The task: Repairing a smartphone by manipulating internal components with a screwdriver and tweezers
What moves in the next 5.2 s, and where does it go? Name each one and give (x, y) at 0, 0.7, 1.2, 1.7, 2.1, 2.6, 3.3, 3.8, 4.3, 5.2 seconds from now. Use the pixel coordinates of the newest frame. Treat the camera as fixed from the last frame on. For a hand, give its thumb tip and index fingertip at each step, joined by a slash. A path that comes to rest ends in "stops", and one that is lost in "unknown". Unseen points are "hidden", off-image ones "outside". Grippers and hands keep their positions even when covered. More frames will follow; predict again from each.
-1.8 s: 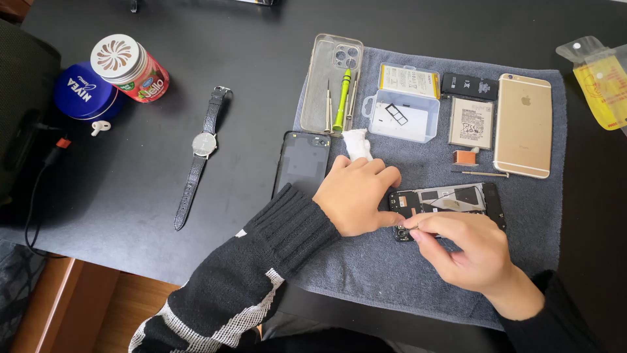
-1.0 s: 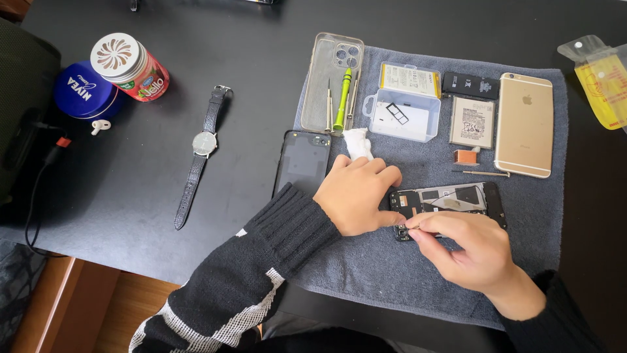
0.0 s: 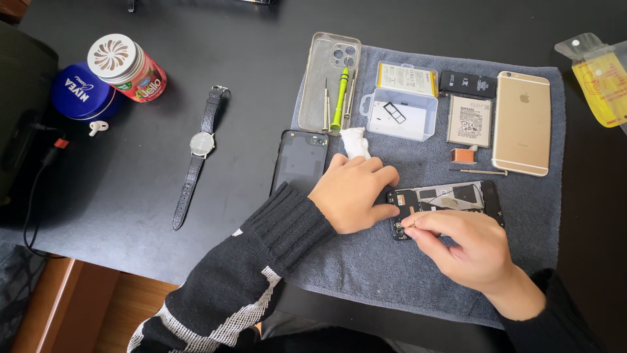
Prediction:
thin silver screwdriver: (410, 226) (413, 221) (471, 153) (394, 78) (393, 81) (409, 82) (446, 177) (441, 177) (437, 178) (433, 178)
left hand: (397, 213)/(389, 187) (395, 213)/(390, 188) (398, 212)/(390, 186) (399, 211)/(388, 186) (400, 212)/(389, 184) (400, 211)/(390, 184) (399, 219)/(389, 187) (396, 216)/(411, 207) stops
right hand: (410, 228)/(413, 224) (409, 224)/(415, 218) (454, 147)/(470, 137) (395, 73)/(405, 64) (394, 78)/(403, 68) (407, 82)/(423, 70) (449, 173)/(460, 163) (445, 173)/(453, 164) (443, 174)/(450, 165) (433, 174)/(439, 167)

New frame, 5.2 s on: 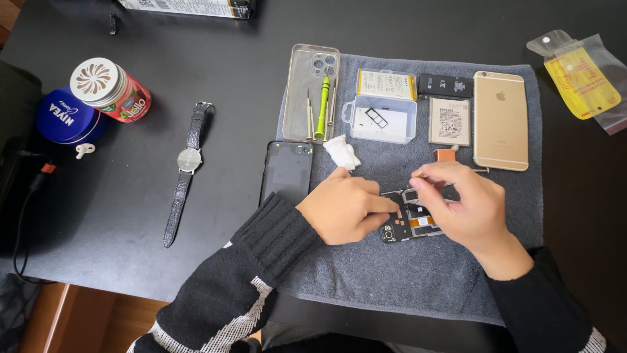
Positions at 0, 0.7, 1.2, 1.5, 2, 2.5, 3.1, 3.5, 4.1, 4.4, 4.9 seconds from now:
left hand: (385, 219)/(396, 212) (376, 203)/(373, 193) (393, 228)/(390, 224) (395, 235)/(394, 235) (403, 237)/(406, 231) (390, 243)/(399, 238) (383, 241)/(405, 235) stops

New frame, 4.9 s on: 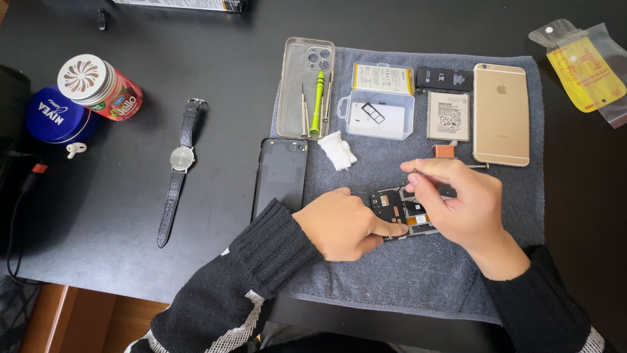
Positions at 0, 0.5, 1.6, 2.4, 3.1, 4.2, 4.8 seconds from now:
thin silver screwdriver: (412, 174) (412, 174) (417, 173) (391, 101) (398, 103) (432, 210) (431, 211)
right hand: (412, 172)/(411, 167) (412, 170)/(412, 168) (417, 168)/(421, 158) (395, 93)/(406, 84) (404, 93)/(415, 81) (442, 208)/(454, 194) (441, 207)/(453, 195)

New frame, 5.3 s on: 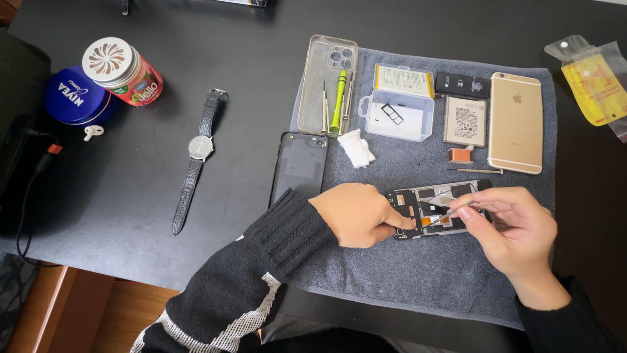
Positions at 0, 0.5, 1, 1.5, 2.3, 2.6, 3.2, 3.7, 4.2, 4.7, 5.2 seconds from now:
thin silver screwdriver: (451, 212) (450, 213) (451, 214) (445, 223) (439, 220) stops
right hand: (462, 210)/(475, 201) (463, 212)/(475, 201) (464, 212)/(473, 203) (452, 223)/(462, 218) (445, 219)/(452, 214) stops

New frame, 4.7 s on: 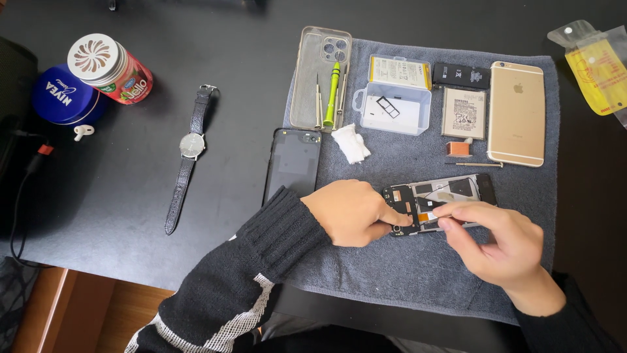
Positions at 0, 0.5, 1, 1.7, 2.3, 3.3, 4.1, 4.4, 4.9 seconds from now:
thin silver screwdriver: (437, 219) (437, 217) (438, 217) (437, 217) (482, 164) (405, 89) stops
right hand: (441, 218)/(453, 214) (440, 217)/(452, 212) (440, 215)/(451, 210) (441, 216)/(451, 209) (470, 152)/(491, 143) (410, 83)/(418, 74) stops

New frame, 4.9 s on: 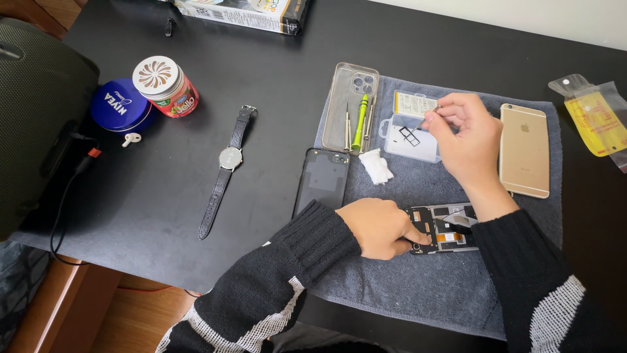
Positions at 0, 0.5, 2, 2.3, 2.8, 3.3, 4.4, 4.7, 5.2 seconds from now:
thin silver screwdriver: (424, 122) (479, 191) (465, 207) (465, 208) (466, 210) (461, 215) (453, 215) stops
left hand: (407, 243)/(430, 240) (403, 242)/(431, 244) (404, 241)/(432, 243) (405, 241)/(431, 244) (405, 240)/(431, 243) (405, 242)/(432, 244) (407, 215)/(395, 209) stops
right hand: (428, 114)/(439, 105) (489, 184)/(502, 178) (474, 205)/(485, 196) (475, 207)/(486, 199) (478, 208)/(489, 201) (472, 213)/(478, 205) (459, 213)/(465, 208) stops

